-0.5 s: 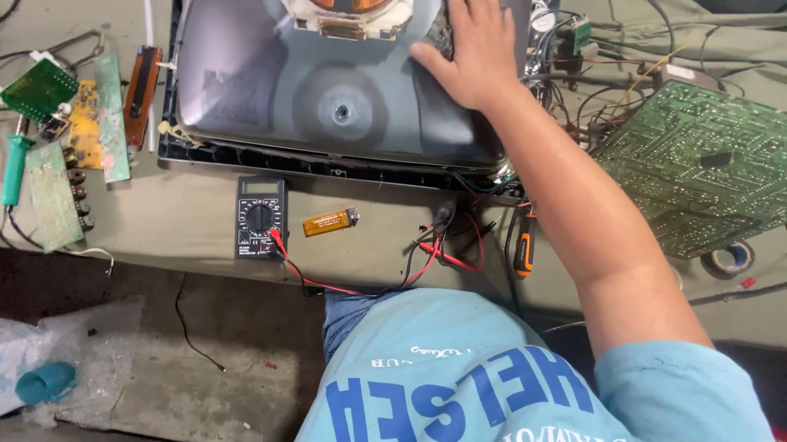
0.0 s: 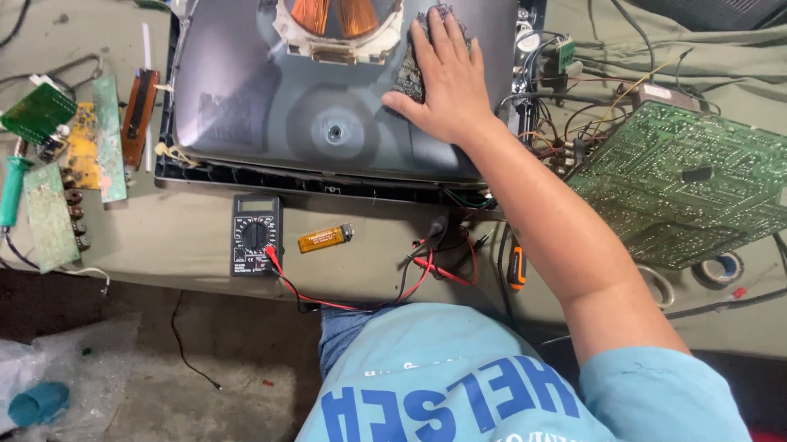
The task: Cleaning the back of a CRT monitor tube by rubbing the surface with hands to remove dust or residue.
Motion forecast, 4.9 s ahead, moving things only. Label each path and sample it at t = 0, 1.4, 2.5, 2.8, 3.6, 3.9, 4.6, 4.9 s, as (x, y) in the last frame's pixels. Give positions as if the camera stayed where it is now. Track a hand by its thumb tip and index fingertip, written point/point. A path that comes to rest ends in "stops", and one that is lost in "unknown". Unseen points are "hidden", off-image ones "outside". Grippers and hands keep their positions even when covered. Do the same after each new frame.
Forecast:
dark crumpled cleaning rag: (421, 59) (440, 69) (431, 94) (431, 100) (305, 156) (286, 141) (293, 142) (234, 117)
left hand: outside/(26, 238) outside (253, 44)/(228, 10) (311, 126)/(265, 80) (305, 150)/(295, 124) (348, 195)/(295, 135) (336, 169)/(305, 133) (276, 143)/(254, 112)
right hand: (385, 92)/(415, 20) (390, 100)/(433, 30) (392, 127)/(426, 62) (395, 130)/(425, 66) (465, 121)/(451, 77) (450, 130)/(437, 96) (426, 133)/(420, 106) (420, 135)/(418, 111)

